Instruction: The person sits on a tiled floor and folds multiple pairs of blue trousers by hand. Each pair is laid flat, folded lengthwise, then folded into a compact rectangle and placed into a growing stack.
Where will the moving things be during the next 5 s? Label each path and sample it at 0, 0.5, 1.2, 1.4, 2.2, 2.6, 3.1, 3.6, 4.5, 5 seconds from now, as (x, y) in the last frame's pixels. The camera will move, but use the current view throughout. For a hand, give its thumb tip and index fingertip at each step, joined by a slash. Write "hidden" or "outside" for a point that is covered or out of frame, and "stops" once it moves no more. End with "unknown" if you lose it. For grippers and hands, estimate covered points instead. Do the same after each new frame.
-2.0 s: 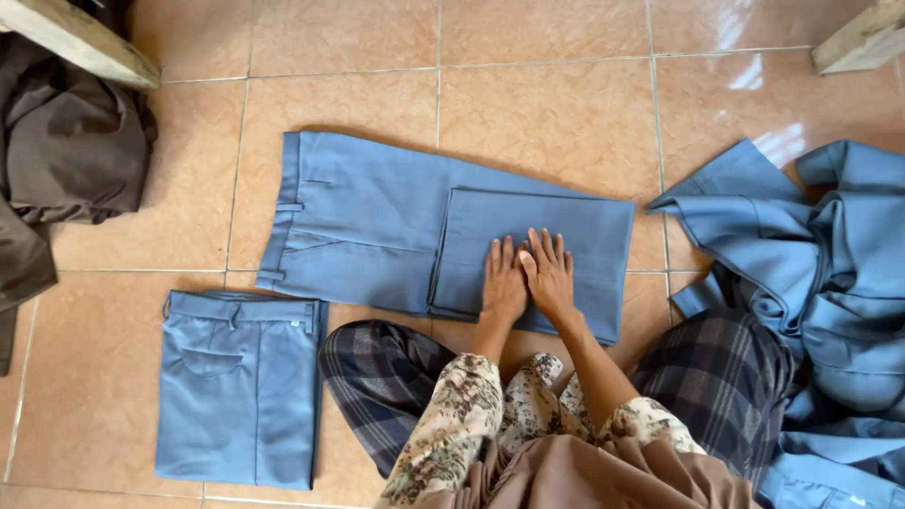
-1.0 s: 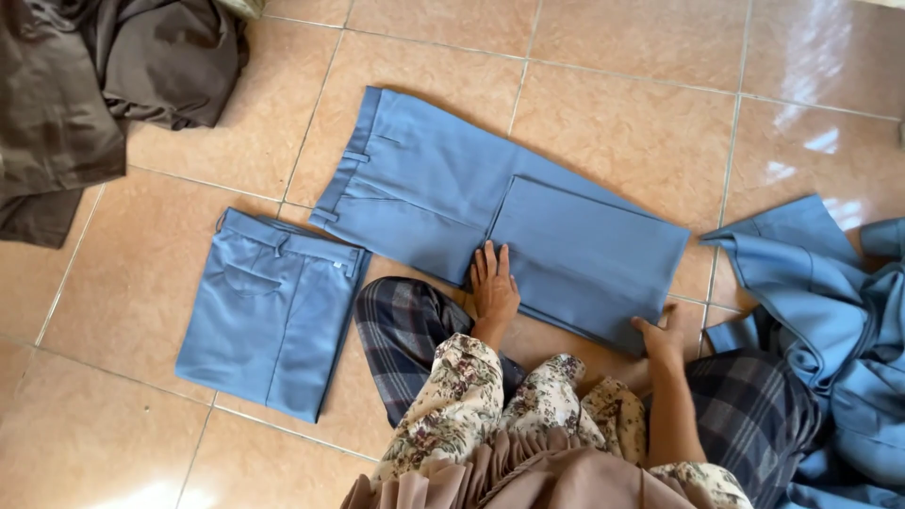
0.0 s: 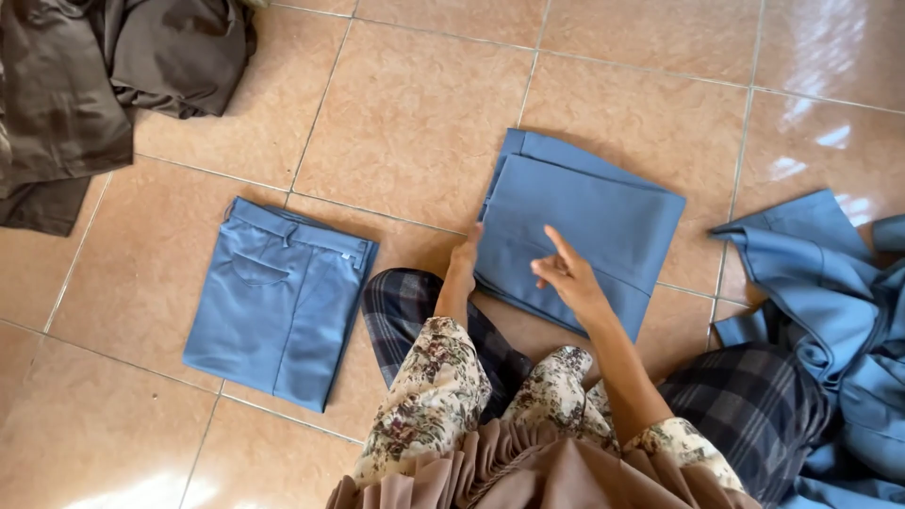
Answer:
blue trousers: (580, 233) (579, 237) (520, 237) (491, 207) (566, 225) (535, 240) (291, 237) (282, 307) stops
left hand: (479, 221)/(466, 245) (489, 260)/(463, 241) (476, 257)/(471, 236) (504, 223)/(494, 204) (543, 283)/(521, 294) (517, 269)/(505, 256) (211, 324)/(201, 299) (293, 388)/(276, 386) (262, 387)/(217, 397) (296, 311)/(260, 303)
right hand: (533, 267)/(548, 228) (551, 330)/(580, 283) (570, 331)/(560, 280) (529, 321)/(545, 286) (585, 282)/(574, 288) (638, 239)/(630, 228) (348, 149)/(353, 131) (343, 263)/(360, 231) (318, 283)/(307, 249) (330, 287)/(320, 253)

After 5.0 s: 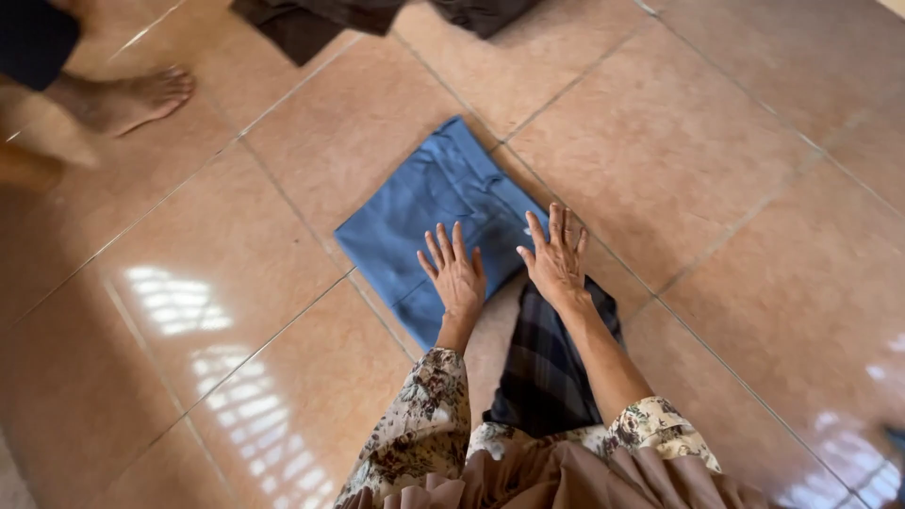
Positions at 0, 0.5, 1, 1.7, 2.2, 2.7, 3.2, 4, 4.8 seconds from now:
left hand: (477, 250)/(455, 224) (609, 241)/(603, 209) (735, 316)/(748, 282) outside outside outside/(901, 503) outside outside outside
right hand: (520, 248)/(529, 214) (647, 268)/(678, 240) (768, 362)/(822, 354) outside outside outside outside outside outside

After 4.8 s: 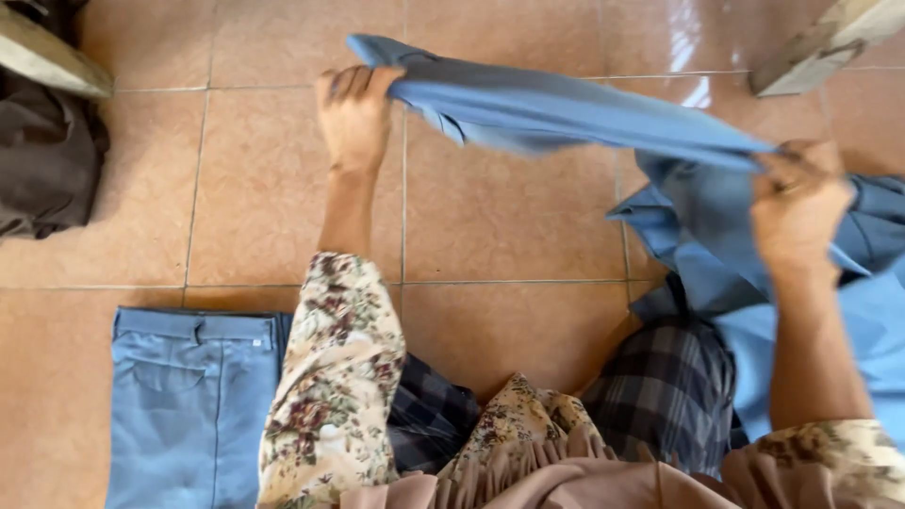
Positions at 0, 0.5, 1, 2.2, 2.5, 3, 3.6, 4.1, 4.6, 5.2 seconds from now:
blue trousers: (665, 148) (538, 240) (454, 244) (401, 267) (400, 267) (393, 275) (374, 253) (366, 253) (375, 270) (390, 264)
left hand: (384, 95)/(403, 79) (295, 267)/(298, 270) (382, 264)/(392, 298) (220, 274)/(254, 275) (213, 274)/(241, 271) (200, 281)/(228, 274) (168, 239)/(205, 236) (137, 301)/(165, 287) (294, 290)/(287, 277) (398, 290)/(395, 274)
right hand: (759, 174)/(753, 156) (522, 295)/(518, 292) (423, 284)/(425, 283) (544, 241)/(536, 246) (507, 312)/(506, 315) (443, 363)/(450, 350) (518, 309)/(519, 301) (549, 295)/(534, 284) (550, 296)/(572, 274) (573, 305)/(589, 295)

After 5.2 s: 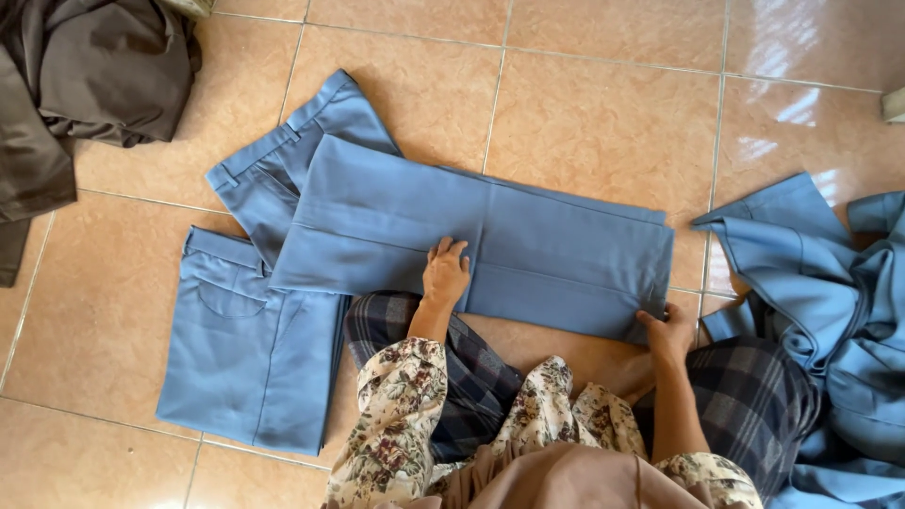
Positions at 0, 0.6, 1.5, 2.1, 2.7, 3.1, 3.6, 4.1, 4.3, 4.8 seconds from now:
left hand: (465, 260)/(464, 244) (445, 245)/(426, 224) (446, 238)/(425, 214) (491, 212)/(488, 186) (496, 200)/(503, 184) (469, 186)/(463, 178) (476, 183)/(471, 167) (514, 260)/(498, 235) (507, 263)/(493, 243) (496, 249)/(489, 237)
right hand: (638, 309)/(657, 301) (657, 268)/(663, 264) (644, 270)/(667, 262) (603, 265)/(618, 241) (602, 264)/(617, 240) (602, 263)/(616, 238) (601, 263)/(616, 238) (634, 265)/(656, 245) (636, 281)/(677, 265) (650, 259)/(656, 255)

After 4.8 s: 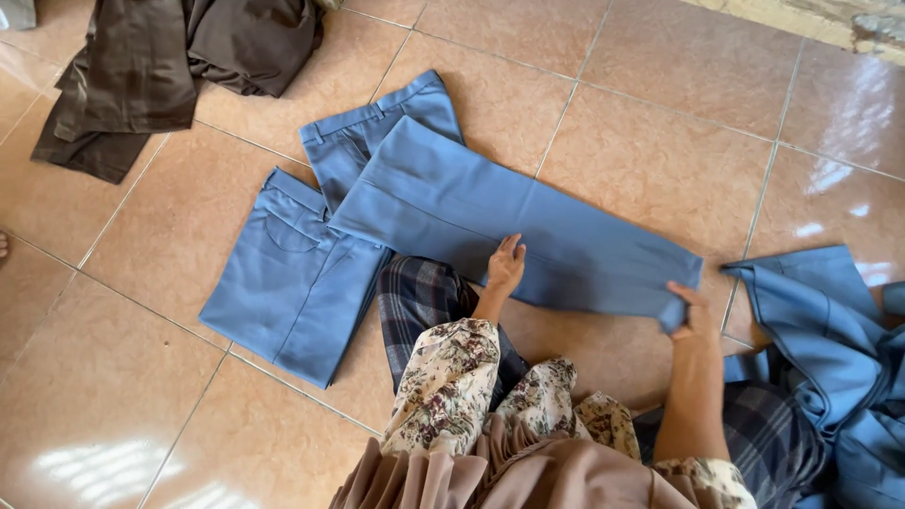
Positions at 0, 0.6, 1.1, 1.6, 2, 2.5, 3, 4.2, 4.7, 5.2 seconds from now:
blue trousers: (495, 223) (583, 243) (518, 218) (519, 213) (519, 213) (519, 213) (519, 213) (589, 250) (575, 256) (585, 260)
left hand: (524, 245)/(520, 234) (695, 324)/(689, 316) (517, 238)/(506, 247) (552, 255)/(554, 232) (545, 245)/(541, 222) (565, 233)/(569, 210) (530, 270)/(523, 237) (563, 284)/(574, 283) (484, 247)/(481, 240) (500, 286)/(485, 248)
right hand: (666, 283)/(673, 284) (781, 297)/(794, 282) (547, 258)/(570, 244) (619, 259)/(632, 246) (644, 292)/(666, 278) (649, 266)/(666, 247) (670, 314)/(700, 302) (618, 258)/(631, 227) (603, 309)/(619, 290) (646, 318)/(649, 289)

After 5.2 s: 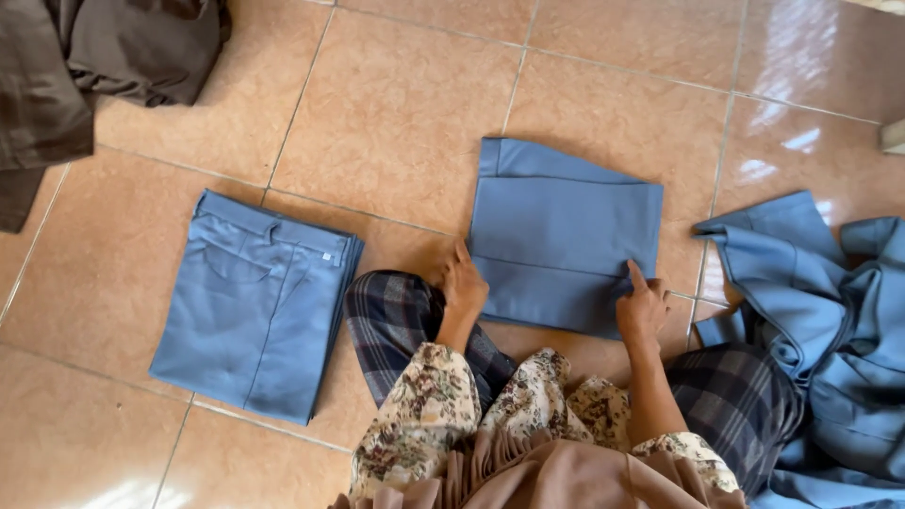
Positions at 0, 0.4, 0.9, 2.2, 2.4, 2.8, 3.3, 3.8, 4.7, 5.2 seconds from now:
blue trousers: (563, 240) (562, 236) (562, 236) (562, 236) (562, 236) (564, 245) (508, 217) (567, 236) (507, 255) (156, 288)
left hand: (480, 279)/(458, 242) (526, 257)/(515, 231) (515, 258)/(508, 230) (496, 254)/(482, 228) (490, 263)/(454, 241) (505, 270)/(471, 266) (568, 215)/(510, 195) (510, 299)/(478, 304) (461, 290)/(441, 259) (153, 377)/(113, 361)
right hand: (630, 292)/(630, 262) (536, 276)/(545, 249) (533, 247)/(543, 220) (590, 295)/(601, 268) (586, 296)/(602, 262) (558, 331)/(586, 279) (526, 325)/(535, 297) (557, 309)/(545, 306) (622, 257)/(628, 253) (302, 177)/(312, 155)

